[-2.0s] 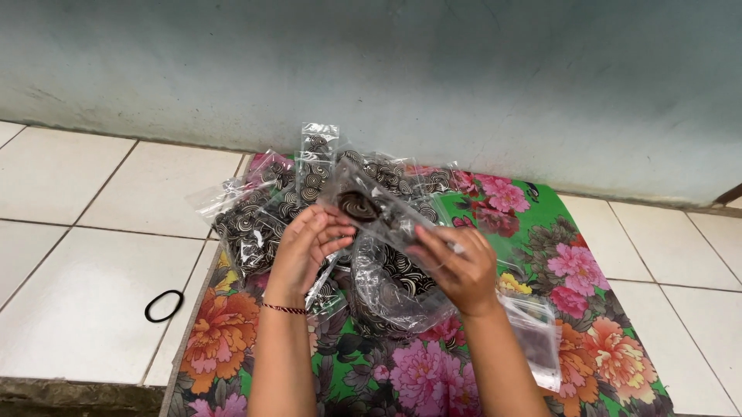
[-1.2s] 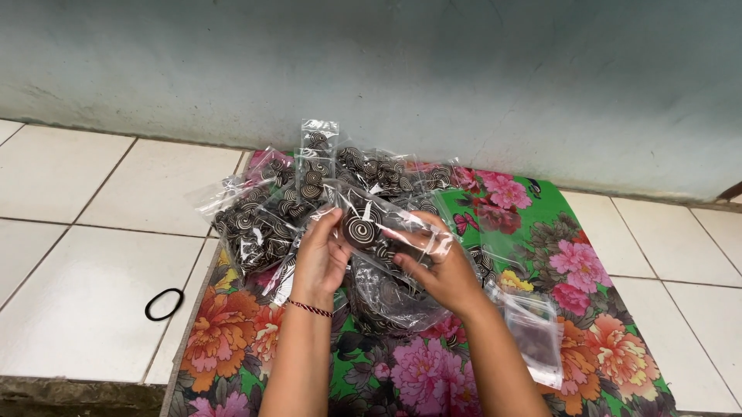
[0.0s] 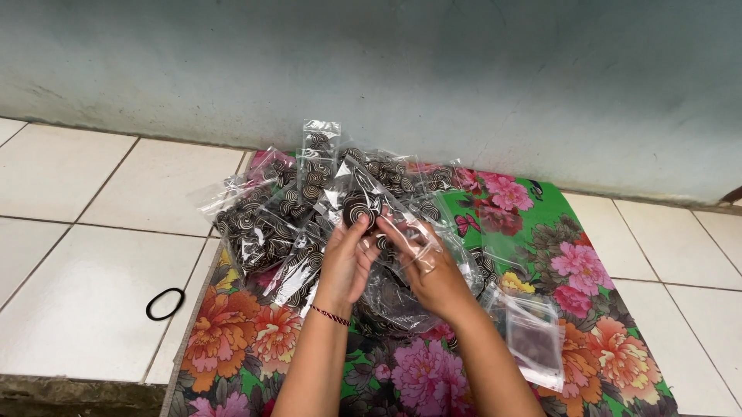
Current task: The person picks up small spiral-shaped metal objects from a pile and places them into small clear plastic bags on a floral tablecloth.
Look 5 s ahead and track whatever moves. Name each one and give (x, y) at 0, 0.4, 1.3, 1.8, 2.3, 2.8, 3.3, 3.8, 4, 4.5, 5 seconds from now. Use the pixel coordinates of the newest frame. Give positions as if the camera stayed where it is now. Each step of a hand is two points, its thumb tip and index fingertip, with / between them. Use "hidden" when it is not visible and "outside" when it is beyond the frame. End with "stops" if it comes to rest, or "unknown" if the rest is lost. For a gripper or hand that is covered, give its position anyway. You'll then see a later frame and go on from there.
small clear plastic bag with spiral pieces: (380, 222) (383, 223) (386, 242) (389, 236) (394, 243) (398, 235) (401, 227) (392, 222) (393, 225) (391, 219) (398, 226)
left hand: (363, 221)/(363, 221) (381, 226)/(382, 222) (340, 264)/(332, 195) (348, 229)/(333, 196) (361, 254)/(344, 195) (354, 235)/(347, 206) (352, 219)/(354, 219) (375, 228)/(356, 210) (380, 237)/(362, 214) (369, 229)/(362, 214) (394, 240)/(389, 221)
right hand: (406, 257)/(381, 221) (405, 267)/(382, 232) (416, 271)/(407, 227) (409, 265)/(405, 223) (421, 255)/(415, 224) (415, 265)/(416, 214) (417, 266)/(417, 224) (411, 258)/(401, 223) (411, 263)/(399, 224) (406, 259)/(402, 210) (409, 255)/(406, 222)

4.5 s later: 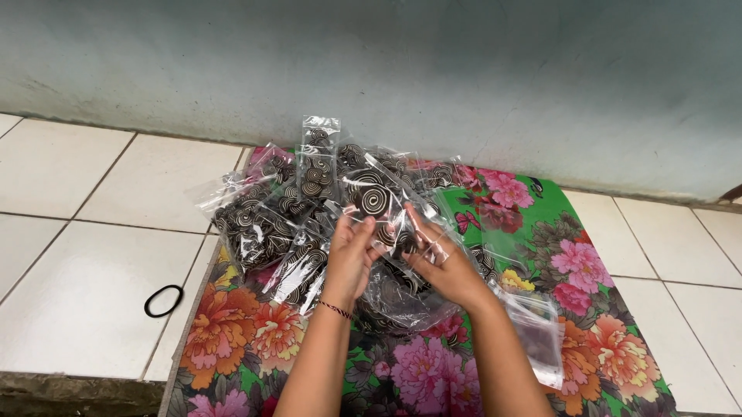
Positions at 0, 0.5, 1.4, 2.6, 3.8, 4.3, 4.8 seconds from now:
small clear plastic bag with spiral pieces: (391, 215) (397, 223) (364, 248) (380, 255) (375, 232) (384, 231) (401, 248)
left hand: (368, 226)/(362, 210) (394, 237)/(389, 218) (299, 223)/(349, 193) (406, 325)/(395, 208) (387, 262)/(375, 195) (399, 270)/(382, 196) (421, 282)/(406, 222)
right hand: (406, 257)/(402, 207) (408, 252)/(406, 219) (365, 287)/(363, 243) (401, 270)/(379, 260) (422, 249)/(420, 242) (429, 241)/(431, 230) (427, 237)/(417, 231)

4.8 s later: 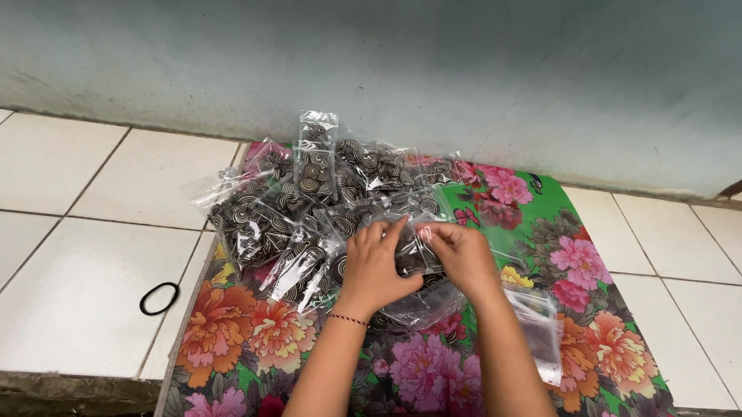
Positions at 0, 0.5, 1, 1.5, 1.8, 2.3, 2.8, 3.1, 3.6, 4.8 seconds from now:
small clear plastic bag with spiral pieces: (400, 246) (395, 244) (406, 218) (397, 200) (405, 204) (407, 210) (411, 224) (412, 231) (411, 228) (419, 249)
left hand: (420, 279)/(405, 219) (411, 283)/(396, 244) (363, 241)/(344, 205) (352, 214)/(352, 204) (349, 218)/(340, 204) (342, 219)/(326, 197) (362, 239)/(353, 206) (359, 236)/(359, 208) (353, 240)/(352, 222) (377, 254)/(379, 229)
right hand: (427, 235)/(416, 228) (421, 242)/(409, 236) (465, 208)/(462, 210) (452, 222)/(457, 221) (450, 236)/(457, 233) (447, 244)/(458, 246) (469, 250)/(465, 262) (449, 269)/(426, 236) (439, 263)/(441, 251) (440, 303)/(413, 267)

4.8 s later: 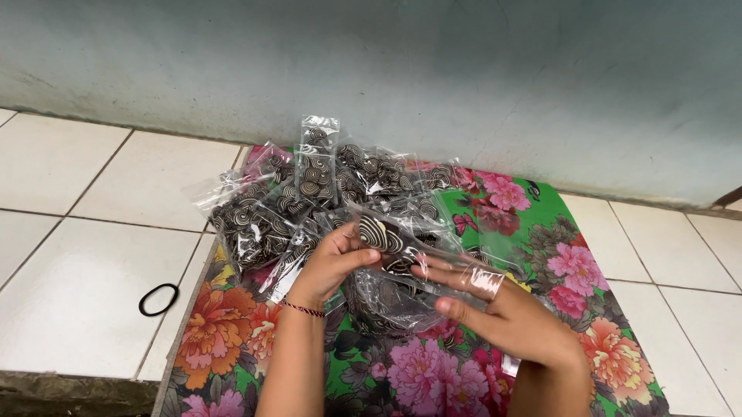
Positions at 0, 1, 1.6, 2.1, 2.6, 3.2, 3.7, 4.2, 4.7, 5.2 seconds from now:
small clear plastic bag with spiral pieces: (420, 251) (422, 249) (428, 251) (421, 229) (428, 222) (429, 235) (430, 240) (429, 245) (427, 241) (427, 236)
left hand: (378, 256)/(381, 232) (385, 257)/(365, 215) (387, 265)/(388, 237) (381, 239)/(373, 233) (374, 238)/(369, 238) (380, 259)/(371, 245) (385, 256)/(376, 202) (387, 258)/(368, 206) (376, 248)/(363, 198) (365, 245)/(355, 193)
right hand: (441, 304)/(414, 269) (465, 280)/(445, 285) (461, 286)/(440, 263) (442, 294)/(442, 258) (457, 270)/(442, 250) (451, 269)/(449, 246) (458, 273)/(443, 249) (454, 278)/(436, 258) (450, 280)/(428, 258) (451, 280)/(436, 260)

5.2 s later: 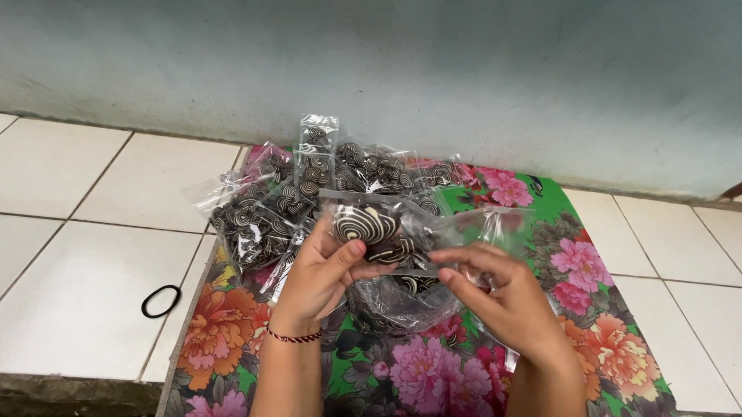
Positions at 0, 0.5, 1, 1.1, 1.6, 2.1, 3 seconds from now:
small clear plastic bag with spiral pieces: (424, 235) (422, 234) (420, 244) (422, 243) (414, 233) (404, 230) (374, 228)
left hand: (361, 245)/(351, 193) (365, 248)/(350, 194) (378, 254)/(376, 208) (379, 254)/(372, 203) (354, 235)/(341, 198) (359, 231)/(333, 185) (362, 219)/(392, 225)
right hand: (448, 279)/(433, 259) (449, 274)/(432, 252) (449, 279)/(428, 260) (450, 281)/(429, 265) (477, 267)/(463, 239) (494, 240)/(457, 226) (418, 258)/(399, 254)

